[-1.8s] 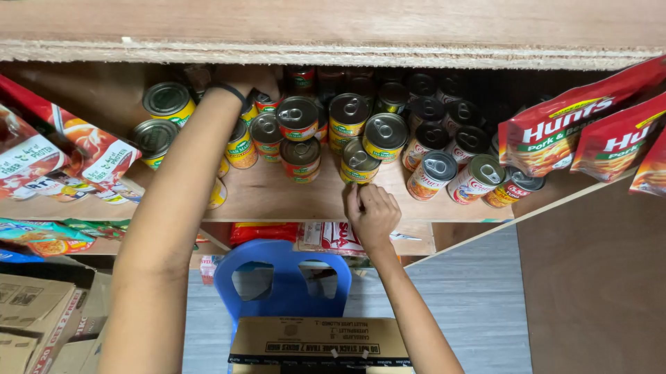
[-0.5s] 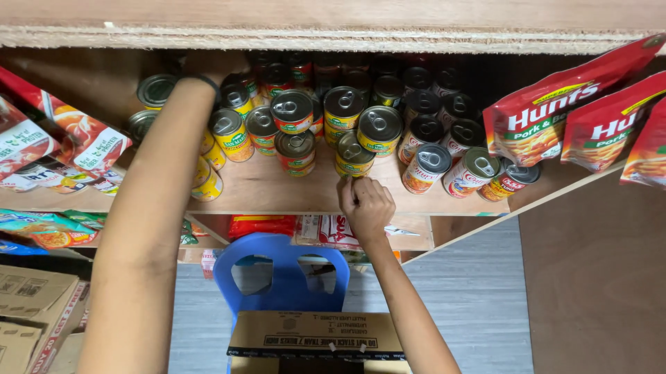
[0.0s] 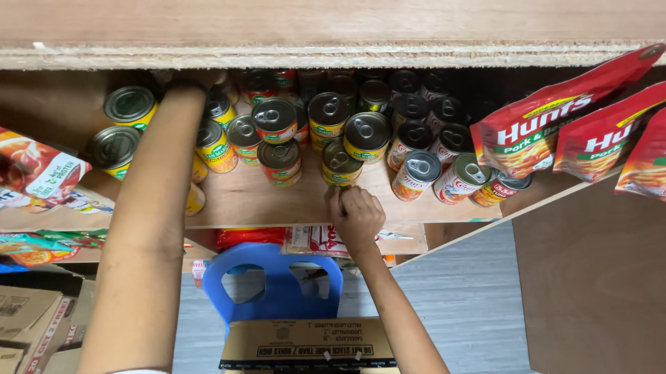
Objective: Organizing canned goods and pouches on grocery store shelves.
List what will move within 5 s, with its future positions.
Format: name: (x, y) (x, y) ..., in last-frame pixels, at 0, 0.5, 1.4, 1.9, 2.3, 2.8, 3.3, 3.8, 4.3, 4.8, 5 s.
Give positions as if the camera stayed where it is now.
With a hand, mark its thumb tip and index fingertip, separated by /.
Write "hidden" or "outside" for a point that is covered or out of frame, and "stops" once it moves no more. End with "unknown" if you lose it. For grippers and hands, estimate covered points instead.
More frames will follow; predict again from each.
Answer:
slim yellow Del Monte can: (215, 146) (215, 146) (219, 150) (222, 132) (224, 125) (225, 116) stops
small red Del Monte can: (275, 119) (275, 119) (275, 119) (275, 119) (275, 119) (275, 119) (283, 112) (227, 152) (239, 164) stops
left hand: (236, 72)/(233, 48) (225, 122)/(228, 92) (221, 145)/(221, 123) (221, 123)/(226, 110) (240, 122)/(234, 98) (263, 162)/(236, 127) (262, 162)/(236, 127) (264, 174)/(212, 141) (263, 169)/(224, 158) stops
right hand: (338, 187)/(344, 202) (335, 189)/(341, 206) (335, 188)/(343, 205) (335, 188)/(343, 205) (335, 190)/(343, 208) (306, 144)/(298, 108) (316, 133)/(293, 94) (221, 174)/(213, 114) (326, 142)/(315, 97) (307, 123)/(294, 107) (310, 111)/(303, 93)

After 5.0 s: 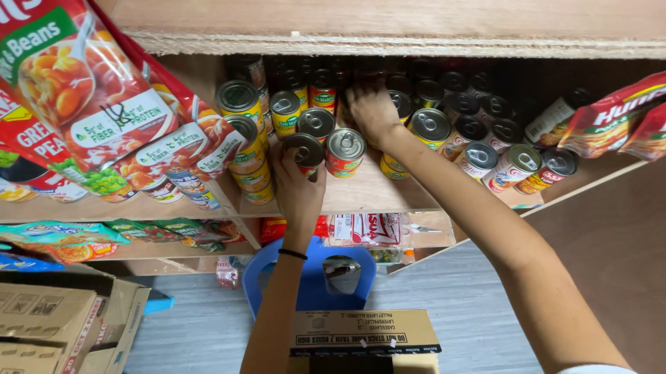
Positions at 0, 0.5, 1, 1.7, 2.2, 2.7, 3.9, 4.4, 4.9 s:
small red Del Monte can: (303, 155) (297, 157) (297, 156) (294, 159) (296, 161) (297, 157) (300, 158) (320, 157) (325, 151)
small red Del Monte can: (315, 126) (315, 126) (315, 126) (310, 125) (320, 120) (324, 114) stops
small red Del Monte can: (346, 151) (346, 151) (350, 137) (354, 129) (344, 131) (352, 135) stops
short yellow Del Monte can: (394, 165) (394, 165) (394, 165) (394, 165) (394, 165) (398, 152) stops
left hand: (321, 161)/(291, 148) (313, 158)/(284, 145) (314, 159)/(287, 142) (313, 164)/(292, 152) (316, 163)/(297, 151) (318, 163)/(301, 151) (320, 163)/(305, 152) (336, 164)/(323, 150) (342, 160)/(328, 147)
right hand: (358, 111)/(352, 95) (343, 118)/(351, 95) (349, 160)/(351, 133) (316, 152)/(317, 126) (325, 149)/(330, 121) (387, 167)/(441, 130) (472, 178)/(501, 164) (471, 84)/(482, 63) (478, 82)/(485, 63)

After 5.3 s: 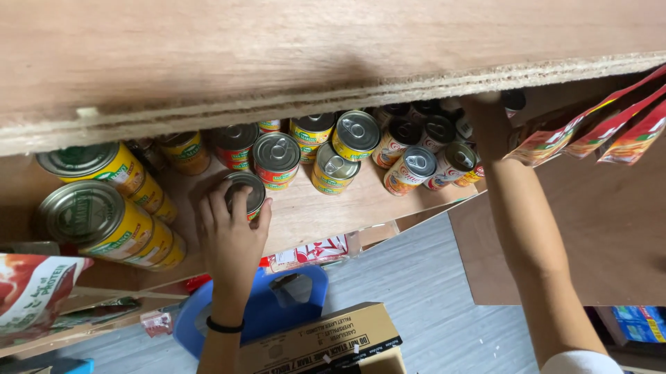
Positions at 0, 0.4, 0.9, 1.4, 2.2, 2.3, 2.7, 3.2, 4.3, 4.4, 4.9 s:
red and yellow 555 can: hidden hidden hidden (477, 165) (470, 140) (472, 140) hidden hidden hidden hidden hidden
tall dark can with white panel: (510, 105) (510, 105) (510, 105) (510, 105) (510, 105) (510, 105) (464, 109) (454, 91) (442, 77) (448, 78) (448, 78)
right hand: (420, 116)/(420, 96) (419, 76)/(417, 56) (428, 77)/(422, 59) (465, 181)/(485, 156) (475, 164)/(478, 141) (469, 159)/(476, 149) (453, 127)/(462, 77) (458, 100)/(460, 70) (452, 120)/(457, 96) (459, 132)/(465, 107) (471, 149)/(469, 140)

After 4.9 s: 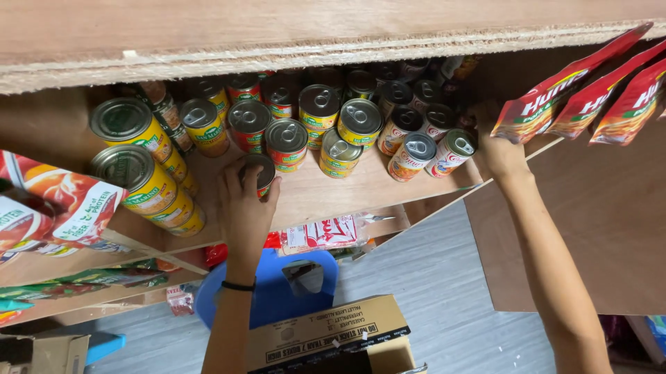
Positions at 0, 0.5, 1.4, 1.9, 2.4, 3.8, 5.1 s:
white Carnation can: (450, 154) (450, 154) (450, 154) (450, 154) (451, 155) (473, 147) (473, 147)
right hand: (486, 141)/(484, 132) (433, 108)/(434, 75) (425, 135)/(419, 112) (430, 124)/(433, 93) (436, 160)/(464, 125) (372, 89)/(378, 63) (385, 100)/(393, 73)

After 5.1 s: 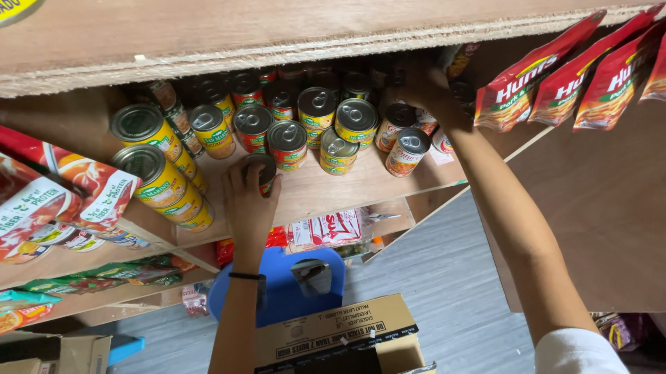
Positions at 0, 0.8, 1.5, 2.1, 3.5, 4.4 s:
white and orange can: (407, 152) (407, 152) (405, 149) hidden (422, 137) (422, 137)
right hand: (387, 97)/(394, 71) (394, 126)/(401, 97) (396, 170)/(421, 134) (386, 106)/(388, 92) (349, 90)/(355, 58) (340, 84)/(340, 49)

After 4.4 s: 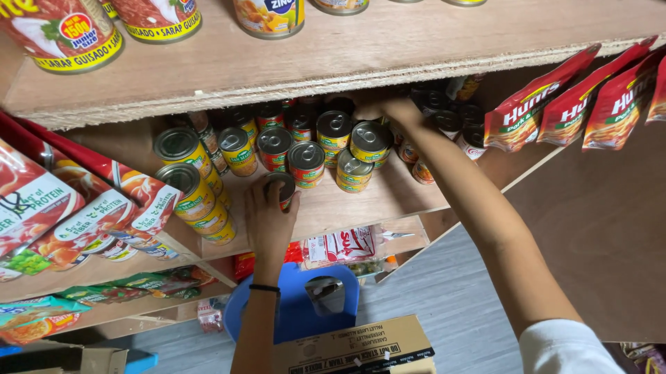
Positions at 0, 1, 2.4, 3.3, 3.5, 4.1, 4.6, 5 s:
right hand: (353, 112)/(353, 80) (391, 136)/(385, 110) (369, 162)/(399, 137) (346, 186)/(371, 157) (349, 183)/(373, 154) (379, 157)/(391, 137) (375, 155)/(392, 148) (348, 176)/(362, 158)

